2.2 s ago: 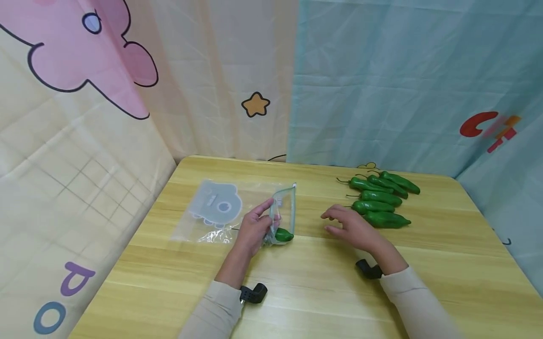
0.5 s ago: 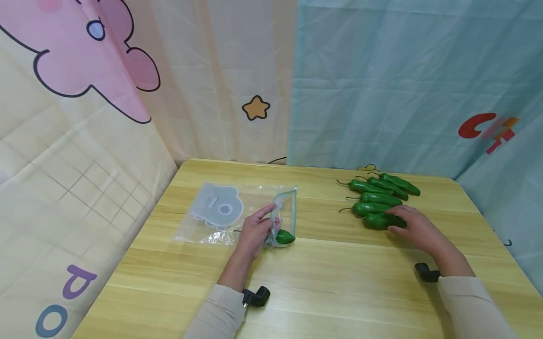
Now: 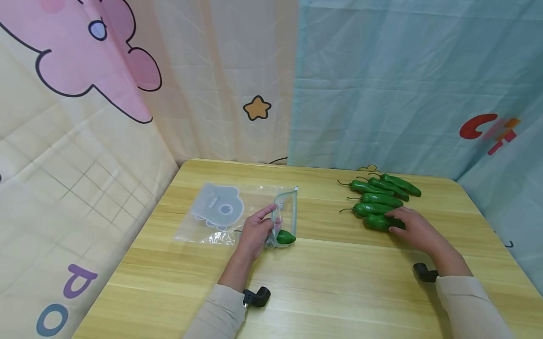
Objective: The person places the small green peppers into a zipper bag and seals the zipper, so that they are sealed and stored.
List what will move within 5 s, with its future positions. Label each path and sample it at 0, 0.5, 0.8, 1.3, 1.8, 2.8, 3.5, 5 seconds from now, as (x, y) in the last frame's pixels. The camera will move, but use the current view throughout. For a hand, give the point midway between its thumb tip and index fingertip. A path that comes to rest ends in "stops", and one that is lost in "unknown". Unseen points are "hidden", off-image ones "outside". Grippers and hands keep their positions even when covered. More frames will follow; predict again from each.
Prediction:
green pepper: (384, 223) (383, 225) (378, 222) (353, 219) (332, 221) (314, 225) (308, 226) (298, 226)
right hand: (387, 224) (387, 225) (381, 222) (354, 218) (334, 221) (314, 224) (307, 225) (302, 224)

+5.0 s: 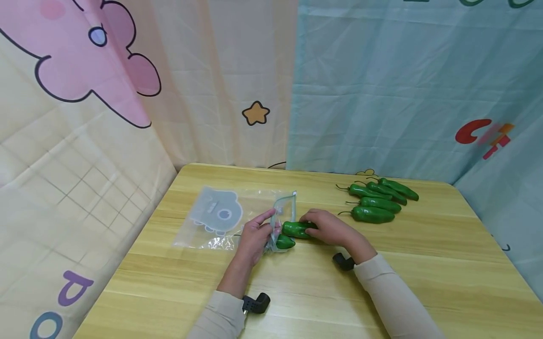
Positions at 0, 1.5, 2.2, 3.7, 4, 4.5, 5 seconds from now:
green pepper: (297, 230) (289, 230) (282, 228) (280, 227) (281, 227) (276, 226) (272, 225)
right hand: (301, 228) (295, 229) (288, 227) (290, 227) (295, 230) (289, 228) (282, 227)

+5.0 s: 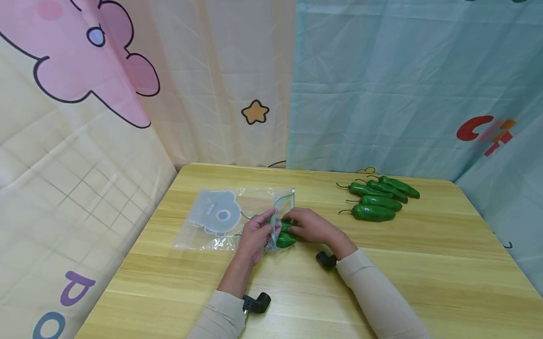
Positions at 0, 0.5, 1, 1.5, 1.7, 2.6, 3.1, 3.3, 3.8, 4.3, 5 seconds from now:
green pepper: (372, 213) (372, 213) (372, 213) (372, 213) (372, 213) (372, 213) (372, 213) (372, 214) (372, 216) (369, 216) (353, 211)
right hand: (283, 226) (288, 224) (313, 218) (342, 210) (353, 209) (374, 213) (374, 215) (374, 215) (374, 217) (370, 217) (355, 212)

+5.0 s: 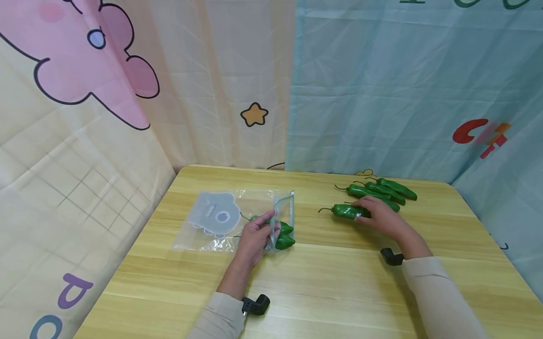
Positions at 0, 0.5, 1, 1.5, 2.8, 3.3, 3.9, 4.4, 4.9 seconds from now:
green pepper: (352, 212) (340, 211) (326, 212) (315, 215) (291, 217) (289, 215) (290, 216) (284, 215) (280, 214)
right hand: (353, 214) (340, 214) (327, 215) (313, 217) (291, 218) (293, 216) (299, 217) (293, 216) (288, 216)

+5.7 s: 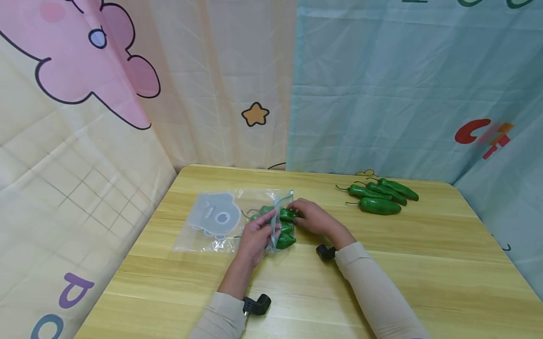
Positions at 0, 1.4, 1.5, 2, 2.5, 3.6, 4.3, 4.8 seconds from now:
right hand: (288, 215) (287, 215) (289, 214) (311, 209) (342, 209) (382, 204) (382, 209) (382, 209)

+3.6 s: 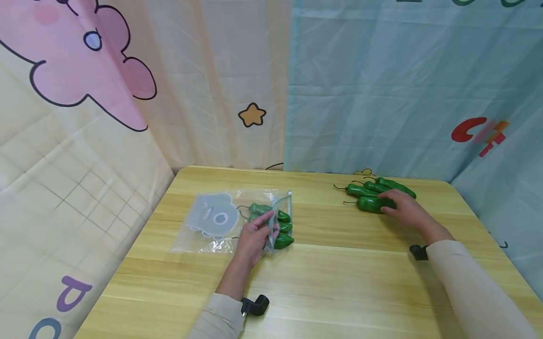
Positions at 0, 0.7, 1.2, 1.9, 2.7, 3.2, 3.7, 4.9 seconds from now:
green pepper: (377, 204) (377, 206) (376, 207) (359, 212) (335, 225) (324, 231) (315, 232) (296, 230)
right hand: (379, 204) (379, 208) (380, 208) (363, 215) (337, 228) (324, 232) (315, 232) (297, 232)

